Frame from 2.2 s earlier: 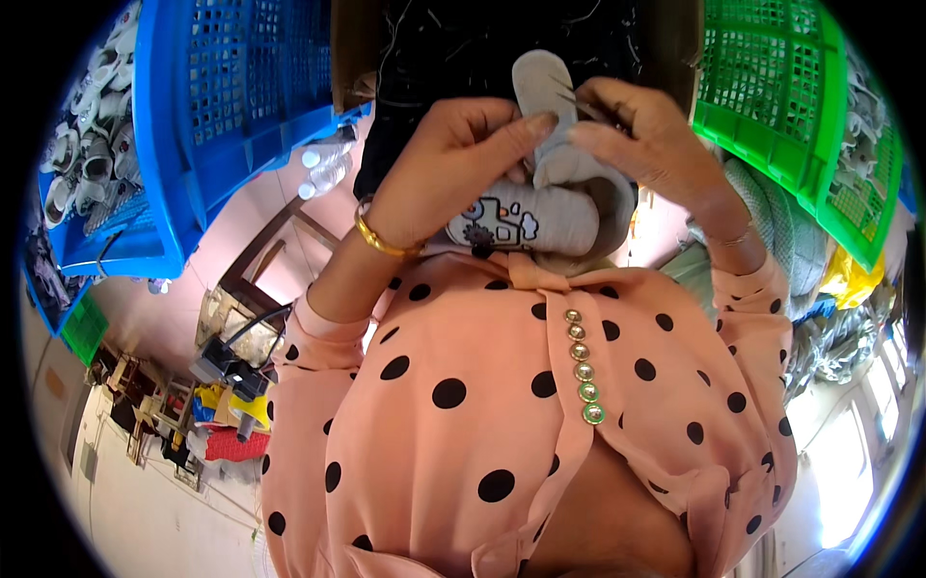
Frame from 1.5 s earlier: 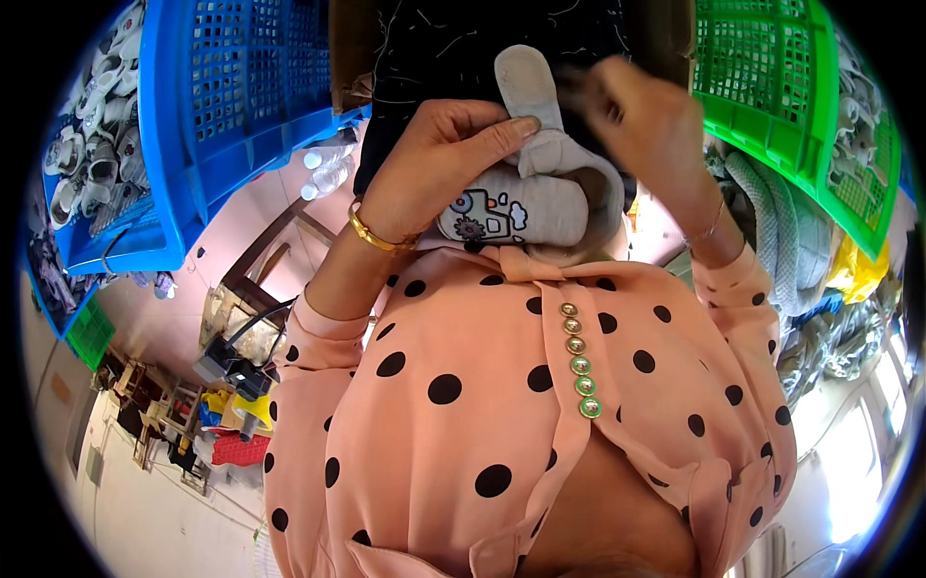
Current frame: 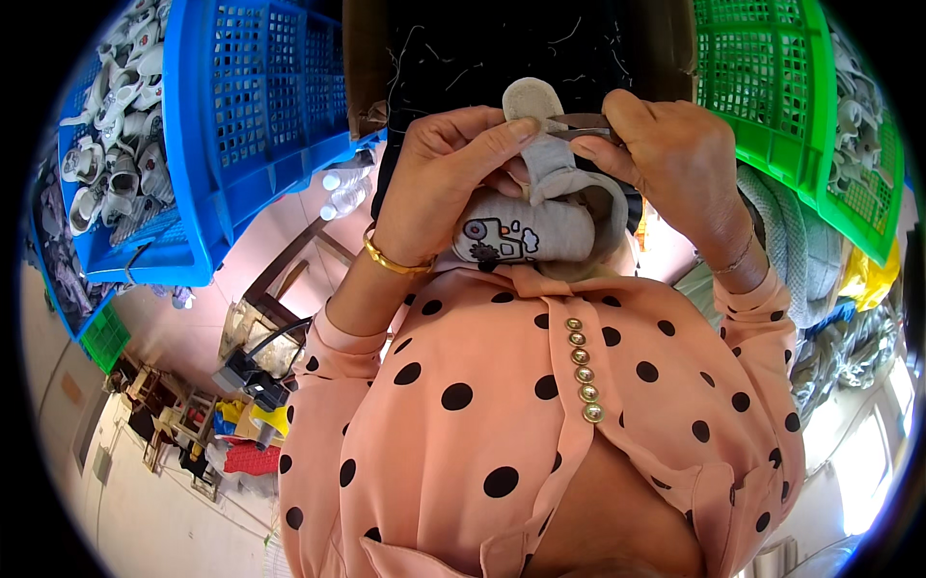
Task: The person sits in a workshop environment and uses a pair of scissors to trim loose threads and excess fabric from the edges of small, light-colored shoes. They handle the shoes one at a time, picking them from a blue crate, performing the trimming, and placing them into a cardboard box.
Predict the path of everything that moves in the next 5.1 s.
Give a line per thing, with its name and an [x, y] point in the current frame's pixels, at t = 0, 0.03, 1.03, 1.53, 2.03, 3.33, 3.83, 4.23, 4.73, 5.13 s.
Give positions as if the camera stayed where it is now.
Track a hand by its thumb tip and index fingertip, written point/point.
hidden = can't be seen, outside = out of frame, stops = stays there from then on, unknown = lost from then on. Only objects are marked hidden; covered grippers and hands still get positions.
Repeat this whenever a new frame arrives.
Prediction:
small grey shoe with tractor print: [547, 214] [547, 214] [548, 209] [558, 165] [558, 149] [554, 133] [568, 129] [551, 153] [544, 160] [539, 155]
small metal thread scissors: [586, 126] [586, 126] [570, 123] [604, 93] [623, 56] [625, 108] [605, 105] [613, 83] [617, 106] [614, 200]
left hand: [526, 124]/[537, 134] [527, 125]/[537, 135] [532, 134]/[547, 140] [539, 112]/[546, 104] [549, 105]/[547, 95] [477, 151]/[462, 156] [546, 179]/[549, 164] [531, 110]/[541, 86] [561, 105]/[552, 94] [550, 104]/[545, 97]
right hand: [576, 149]/[628, 134] [575, 150]/[628, 136] [568, 115]/[587, 87] [558, 102]/[571, 117] [583, 70]/[574, 94] [610, 125]/[614, 83] [604, 123]/[605, 81] [605, 98]/[600, 89] [603, 102]/[597, 102] [622, 205]/[600, 225]

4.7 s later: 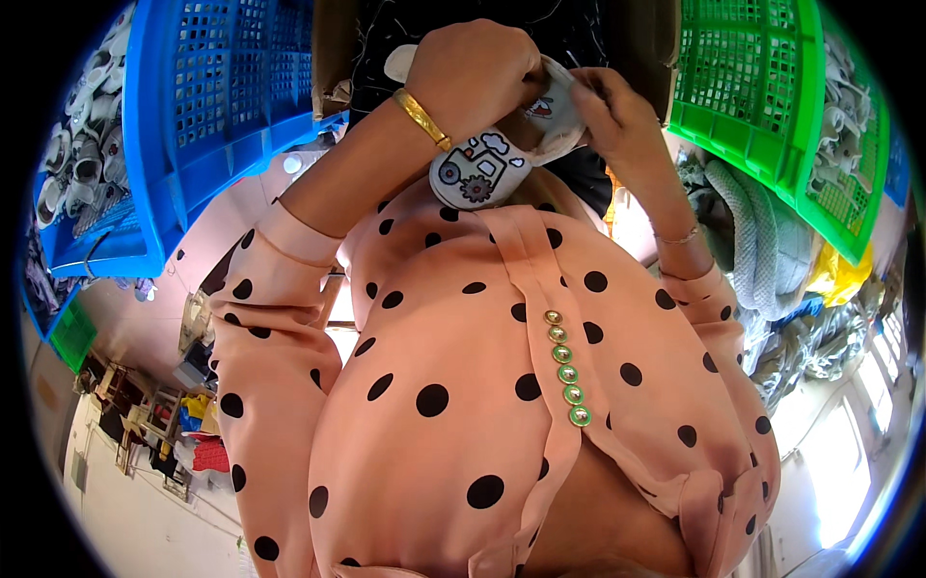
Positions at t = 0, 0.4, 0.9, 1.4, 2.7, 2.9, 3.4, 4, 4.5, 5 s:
small grey shoe with tractor print: [514, 142] [509, 137] [513, 131] [523, 128] [541, 143] [537, 141] [543, 146] [541, 148] [542, 142] [541, 95]
small metal thread scissors: [593, 90] [586, 186] [603, 91] [588, 82] [578, 76] [585, 80] [579, 79] [602, 98] [626, 141] [588, 37]
left hand: [534, 86]/[525, 75] [523, 84]/[518, 78] [533, 74]/[520, 67] [537, 76]/[524, 67] [534, 95]/[537, 82] [534, 94]/[535, 83] [536, 96]/[537, 87] [494, 31]/[496, 36] [430, 32]/[431, 36] [513, 60]/[527, 29]
right hand: [579, 85]/[572, 85] [594, 190]/[570, 210] [600, 117]/[653, 105] [600, 91]/[635, 86] [632, 92]/[625, 92] [637, 92]/[635, 92] [633, 99]/[628, 100] [618, 124]/[644, 106] [588, 147]/[610, 149] [551, 62]/[571, 43]

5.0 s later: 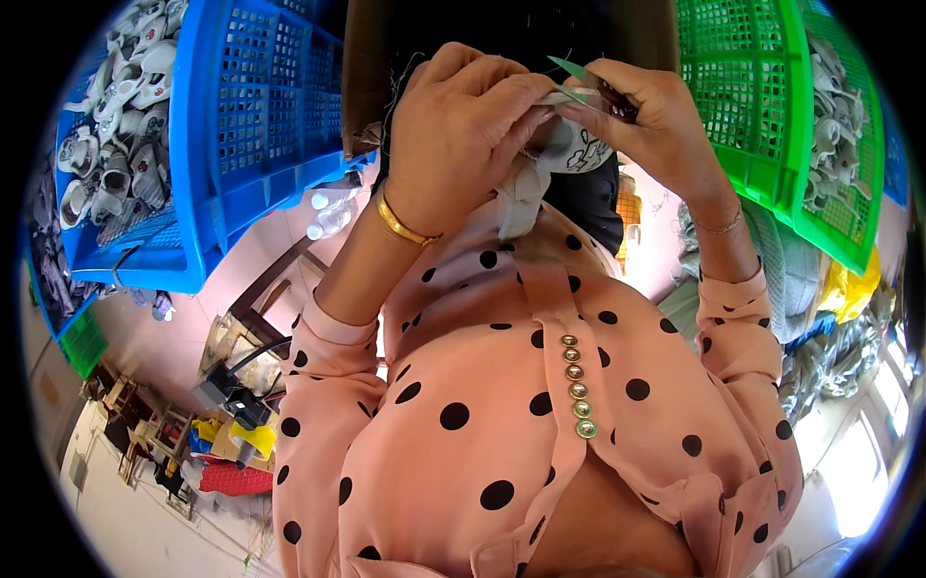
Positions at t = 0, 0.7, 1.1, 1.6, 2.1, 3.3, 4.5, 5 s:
small grey shoe with tractor print: [557, 144] [501, 243] [503, 255] [502, 257] [506, 256] [516, 225] [517, 185] [516, 182]
small metal thread scissors: [596, 90] [560, 167] [551, 200] [536, 201] [534, 199] [555, 153] [549, 162] [532, 165]
left hand: [532, 113]/[544, 85] [489, 201]/[495, 192] [475, 212]/[485, 203] [478, 218]/[491, 208] [478, 219]/[490, 207] [470, 172]/[471, 137] [487, 166]/[484, 164] [477, 159]/[474, 158]
right hand: [565, 115]/[582, 96] [524, 188]/[537, 187] [534, 228]/[578, 199] [532, 226]/[572, 203] [533, 219]/[571, 199] [543, 180]/[558, 164] [549, 180]/[587, 169] [535, 174]/[577, 158]

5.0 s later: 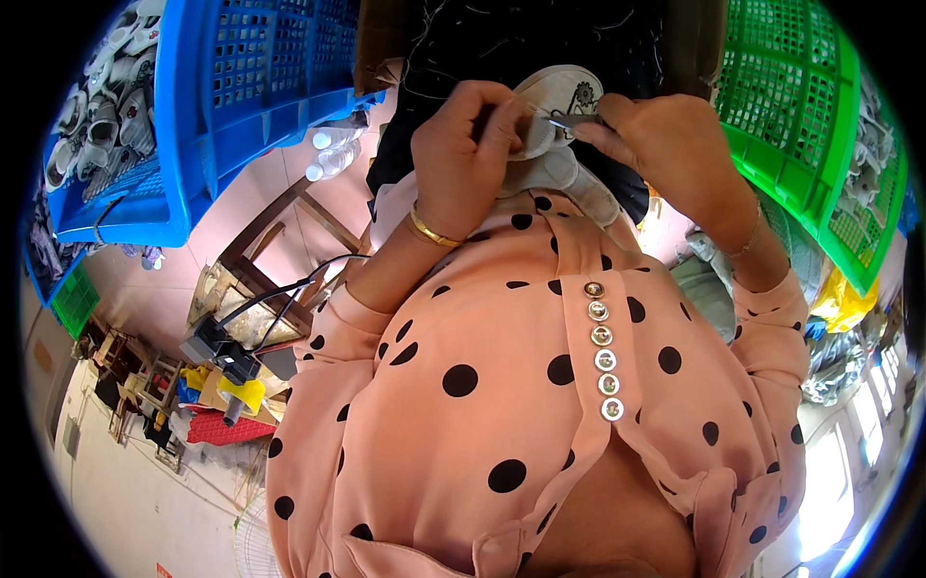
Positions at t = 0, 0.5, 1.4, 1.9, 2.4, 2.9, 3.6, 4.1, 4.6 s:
small grey shoe with tractor print: [557, 137] [536, 132] [581, 88] [630, 46] [603, 65] [603, 115] [589, 160] [597, 153] [609, 153]
small metal thread scissors: [574, 121] [561, 107] [663, 63] [736, 76] [686, 86] [662, 146] [609, 134] [605, 119] [614, 117]
left hand: [516, 105]/[512, 104] [491, 106]/[495, 105] [502, 33]/[558, 20] outside [572, 49]/[585, 26] [592, 90]/[596, 78] [565, 127]/[565, 117] [576, 124]/[580, 117] [582, 120]/[587, 116]
right hand: [578, 131]/[622, 122] [540, 129]/[564, 127] [633, 80]/[654, 45] [713, 76]/[690, 91] [663, 89]/[650, 111] [641, 145]/[633, 179] [610, 150]/[653, 149] [656, 143]/[650, 143] [658, 129]/[653, 132]

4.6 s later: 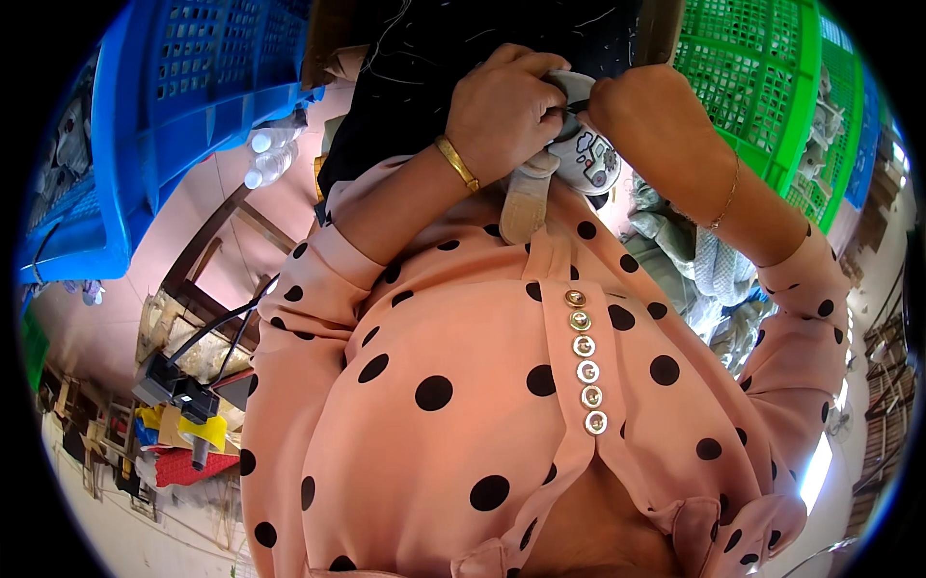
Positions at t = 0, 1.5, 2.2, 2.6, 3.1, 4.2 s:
small grey shoe with tractor print: [576, 142] [575, 57] hidden hidden hidden hidden
small metal thread scissors: [580, 105] [675, 129] hidden hidden hidden hidden
smartphone in red case: hidden [237, 409] [237, 409] [258, 378] [254, 385] [253, 372]
left hand: [550, 109]/[553, 105] [603, 123]/[615, 71] [159, 378]/[140, 394] [267, 351]/[261, 400] [263, 363]/[250, 396] [277, 360]/[244, 387]
right hand: [625, 118]/[620, 120] [640, 127]/[637, 100] outside outside outside outside

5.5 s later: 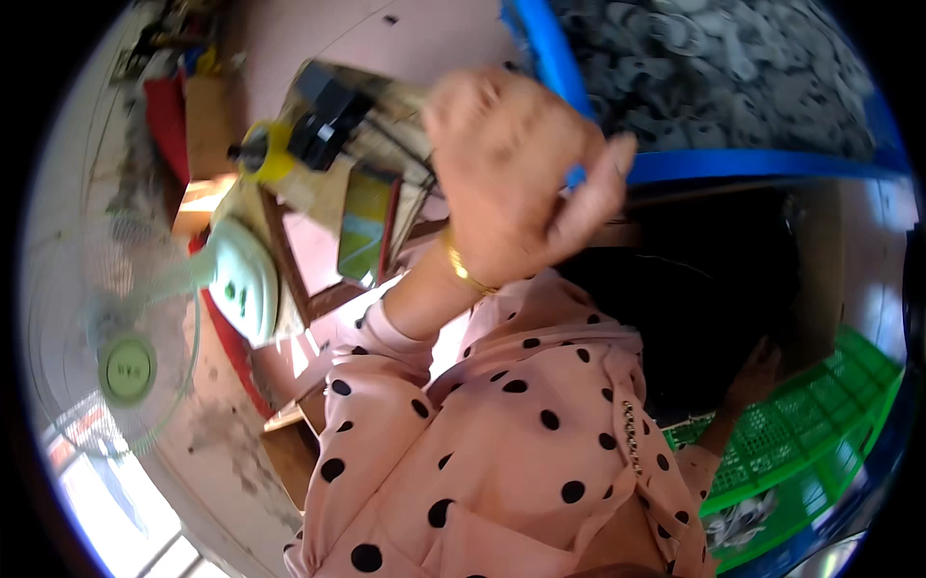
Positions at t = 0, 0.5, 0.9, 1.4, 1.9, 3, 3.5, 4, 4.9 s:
small metal thread scissors: hidden hidden [755, 332] [730, 371] [694, 416] [667, 423] [667, 407] [676, 377] [675, 404]
small grey shoe with strap: hidden hidden hidden hidden [673, 408] [662, 394] [665, 384] [666, 385] [647, 386]
left hand: [609, 141]/[590, 149] [607, 99]/[603, 87] [658, 91]/[660, 79] [801, 268]/[832, 256] [698, 399]/[701, 391] [666, 396]/[686, 390] [695, 373]/[699, 369] [699, 372]/[700, 368] [651, 366]/[663, 365]
right hand: [762, 341]/[769, 345] [751, 351]/[758, 353] [750, 332]/[757, 340] [796, 381]/[791, 364] [686, 415]/[672, 403] [658, 412]/[644, 413] [666, 413]/[654, 415] [671, 386]/[664, 398] [663, 394]/[672, 386]

